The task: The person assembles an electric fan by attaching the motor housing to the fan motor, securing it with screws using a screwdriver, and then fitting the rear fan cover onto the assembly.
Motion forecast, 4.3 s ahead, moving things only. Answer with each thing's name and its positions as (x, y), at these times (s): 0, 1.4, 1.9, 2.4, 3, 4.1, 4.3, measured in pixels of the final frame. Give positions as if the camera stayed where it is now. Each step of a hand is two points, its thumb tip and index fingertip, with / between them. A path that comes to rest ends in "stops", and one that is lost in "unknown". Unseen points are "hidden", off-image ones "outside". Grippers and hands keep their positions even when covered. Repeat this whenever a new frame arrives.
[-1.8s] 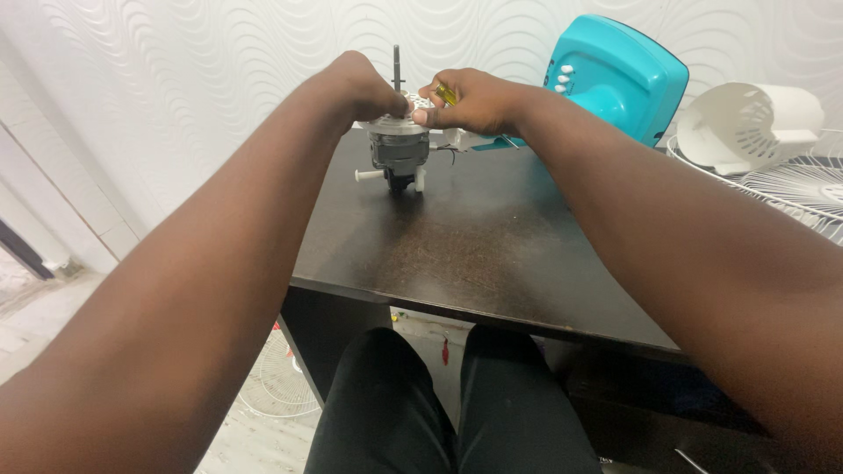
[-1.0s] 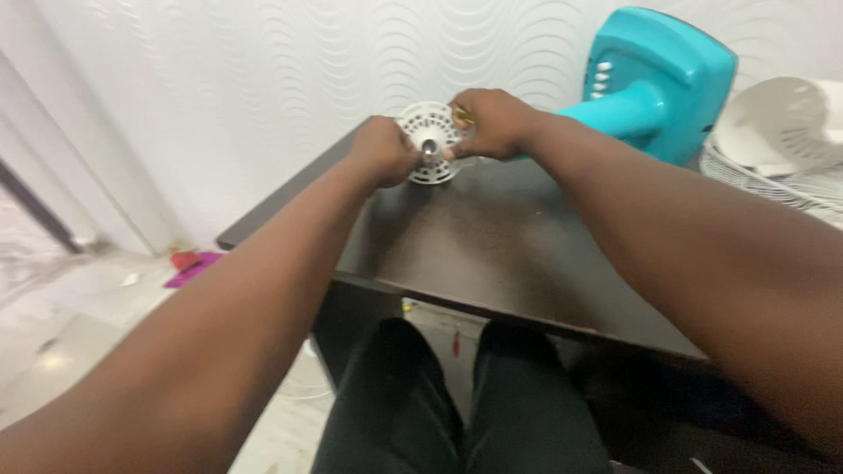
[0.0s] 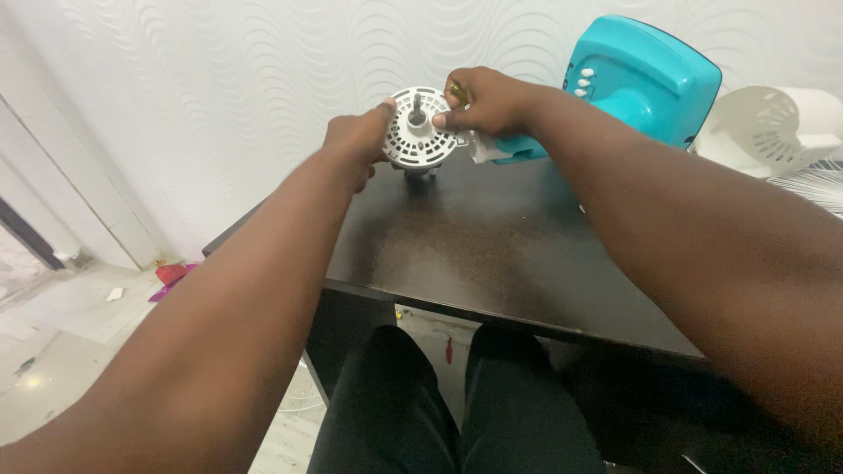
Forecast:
yellow screwdriver: (460, 93) (455, 91) (461, 62) (471, 73) (469, 85) (448, 93) (450, 91)
left hand: (388, 106)/(388, 137) (426, 135)/(395, 104) (421, 145)/(396, 95) (447, 141)/(404, 97) (441, 149)/(402, 101) stops
right hand: (434, 126)/(452, 110) (438, 154)/(455, 105) (431, 87)/(450, 90) (439, 102)/(455, 87) (445, 119)/(435, 96) (436, 114)/(435, 103) (434, 107)/(434, 98)

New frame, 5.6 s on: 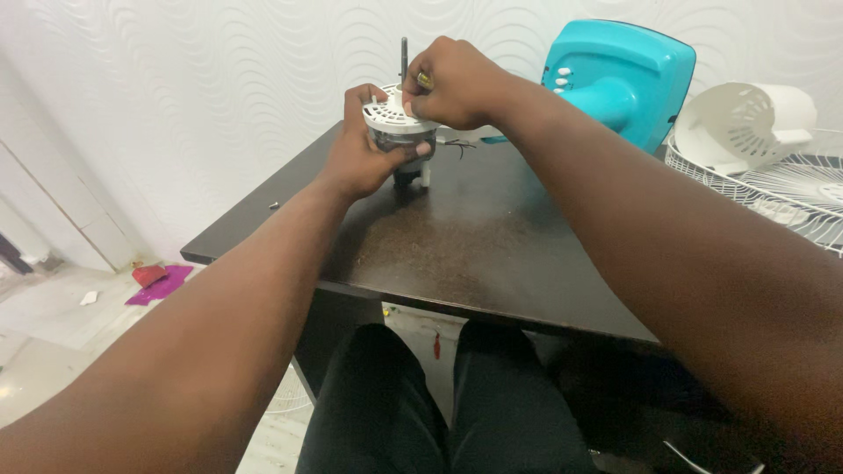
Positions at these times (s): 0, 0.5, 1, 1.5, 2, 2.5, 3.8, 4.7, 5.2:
yellow screwdriver: (425, 82) (438, 83) (467, 102) (491, 127) (434, 82) (435, 80) (496, 137) (496, 127) (493, 129)
left hand: (428, 148)/(382, 96) (421, 146)/(381, 94) (426, 137)/(381, 97) (420, 127)/(382, 96) (421, 127)/(380, 96) (423, 129)/(381, 96) (420, 129)/(379, 97) (421, 128)/(379, 97) (430, 129)/(383, 98)

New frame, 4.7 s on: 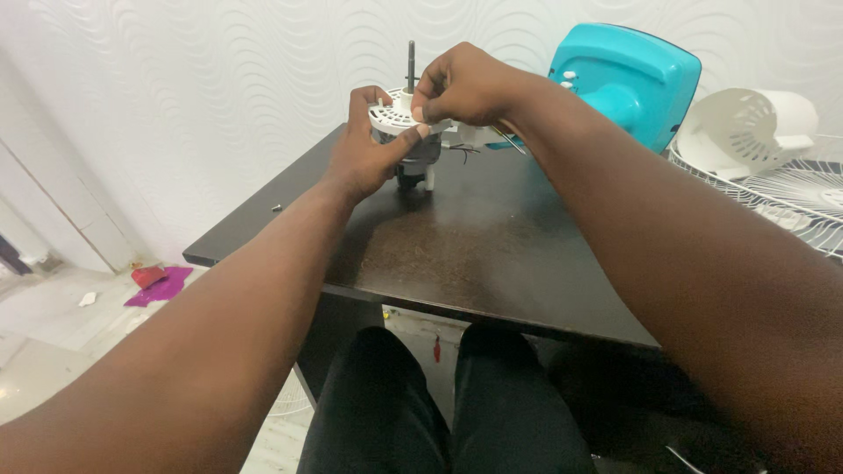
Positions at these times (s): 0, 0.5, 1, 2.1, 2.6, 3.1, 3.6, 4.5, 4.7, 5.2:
yellow screwdriver: (499, 130) (496, 132) (501, 139) hidden (518, 138) hidden hidden (499, 179) (498, 197) (498, 207)
left hand: (425, 130)/(383, 99) (433, 132)/(387, 101) (433, 131)/(386, 100) (434, 132)/(388, 99) (433, 134)/(384, 98) (437, 136)/(387, 95) (434, 129)/(384, 97) (444, 148)/(386, 98) (448, 137)/(373, 90) (444, 131)/(360, 92)
right hand: (423, 119)/(423, 114) (430, 117)/(425, 114) (423, 112)/(425, 111) (428, 94)/(432, 92) (444, 87)/(450, 88) (476, 85)/(479, 77) (473, 114)/(479, 107) (468, 97)/(470, 99) (464, 105)/(470, 105) (453, 110)/(461, 109)

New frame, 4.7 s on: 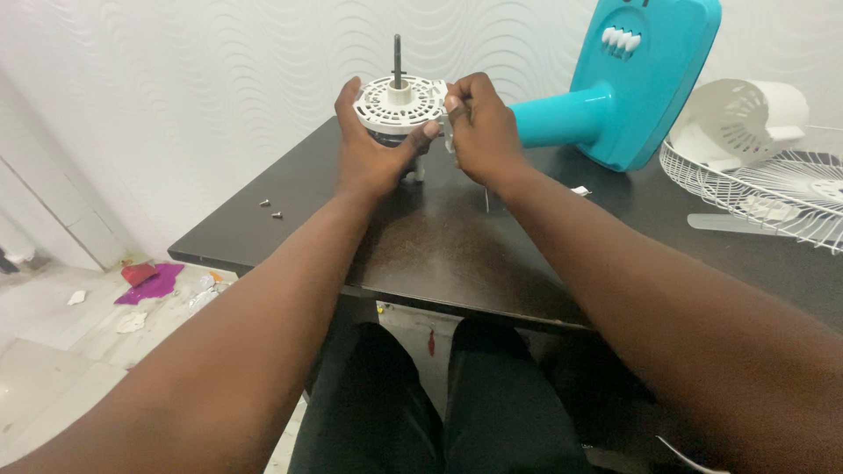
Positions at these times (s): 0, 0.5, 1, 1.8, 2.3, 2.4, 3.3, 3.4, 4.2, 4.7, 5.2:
yellow screwdriver: (486, 192) (487, 202) (495, 200) (520, 149) (525, 158) (524, 156) hidden hidden (504, 133) (514, 138) (524, 142)
small metal screw: hidden hidden hidden (494, 58) (474, 83) (467, 83) (426, 105) (425, 105) hidden hidden hidden
left hand: (434, 132)/(356, 84) (430, 126)/(342, 86) (433, 130)/(355, 85) (426, 127)/(367, 95) (427, 127)/(367, 97) (426, 129)/(367, 98) (426, 138)/(367, 103) (427, 137)/(367, 103) (428, 140)/(369, 104) (429, 139)/(371, 103) (437, 149)/(350, 88)
right hand: (450, 98)/(456, 98) (438, 104)/(447, 103) (435, 104)/(443, 102) (501, 55)/(500, 57) (482, 76)/(480, 81) (473, 78)/(471, 84) (429, 93)/(430, 87) (432, 96)/(430, 89) (427, 109)/(426, 102) (427, 106)/(435, 97) (431, 120)/(434, 98)

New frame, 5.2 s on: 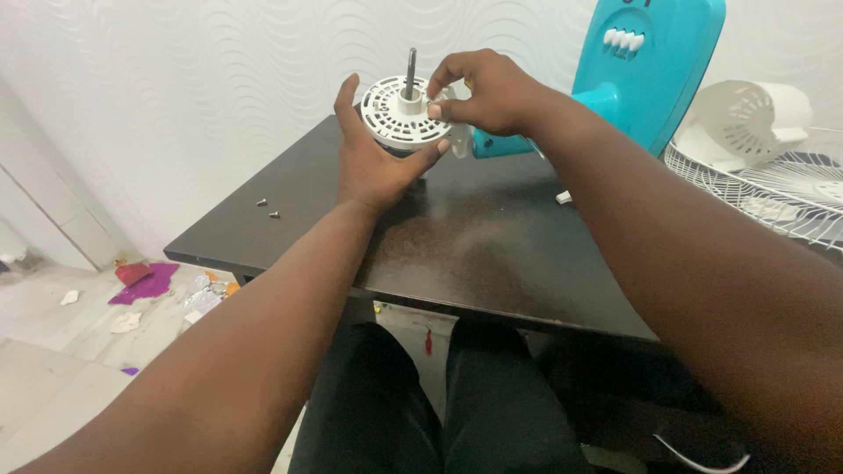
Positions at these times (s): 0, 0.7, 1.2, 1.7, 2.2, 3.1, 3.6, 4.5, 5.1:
yellow screwdriver: (529, 140) (471, 97) (472, 101) (486, 126) (500, 151) (492, 134) (487, 166) (515, 185) (426, 58)
small metal screw: hidden hidden hidden hidden (441, 57) (452, 133) (458, 197) stops
right hand: (435, 116)/(438, 94) (431, 102)/(445, 89) (435, 107)/(445, 77) (431, 111)/(426, 94) (446, 62)/(455, 61) (448, 149)/(463, 150) (456, 192)/(468, 187) (474, 175)/(471, 163) (408, 25)/(415, 21)

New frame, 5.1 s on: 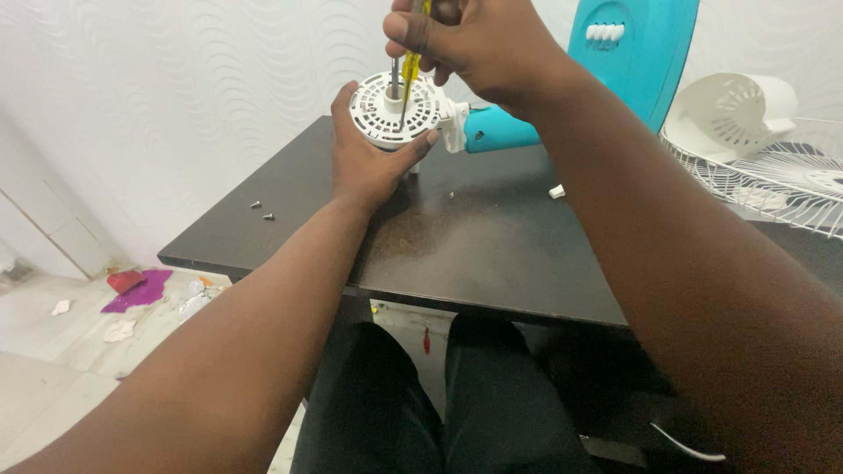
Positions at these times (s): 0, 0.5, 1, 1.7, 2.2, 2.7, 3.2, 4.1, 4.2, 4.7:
yellow screwdriver: (412, 59) (387, 37) (378, 48) (373, 43) (372, 42) (365, 53) (365, 51) (395, 24) (451, 52) (469, 167)
right hand: (393, 27)/(401, 23) (384, 13)/(396, 18) (367, 43)/(386, 31) (350, 42)/(382, 29) (361, 49)/(365, 10) (346, 40)/(365, 22) (357, 30)/(359, 13) outside/(393, 3) outside/(435, 1) (455, 197)/(462, 185)

